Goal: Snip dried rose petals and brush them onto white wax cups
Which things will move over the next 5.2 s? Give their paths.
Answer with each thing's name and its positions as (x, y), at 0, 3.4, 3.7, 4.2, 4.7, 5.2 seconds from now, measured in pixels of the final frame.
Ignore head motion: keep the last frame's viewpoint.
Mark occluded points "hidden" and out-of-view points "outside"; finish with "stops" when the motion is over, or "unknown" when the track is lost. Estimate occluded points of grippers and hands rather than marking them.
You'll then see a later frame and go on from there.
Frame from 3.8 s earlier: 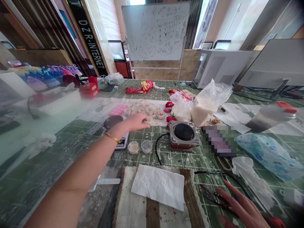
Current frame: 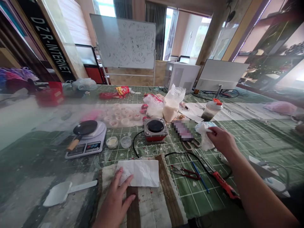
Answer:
small black frying pan with wooden handle: (85, 128) hidden (112, 128) (90, 124) (80, 125) (45, 127)
crumpled thin white plastic bag: (205, 134) (150, 102) (150, 102) (150, 102) hidden hidden
small white tissue: hidden hidden (119, 135) (96, 131) (89, 134) (91, 124)

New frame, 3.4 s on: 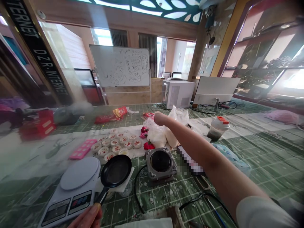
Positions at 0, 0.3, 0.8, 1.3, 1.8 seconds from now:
small black frying pan with wooden handle: hidden (106, 175) (70, 180) (49, 191) outside
small white tissue: hidden (117, 188) (85, 189) (75, 193) (81, 170)

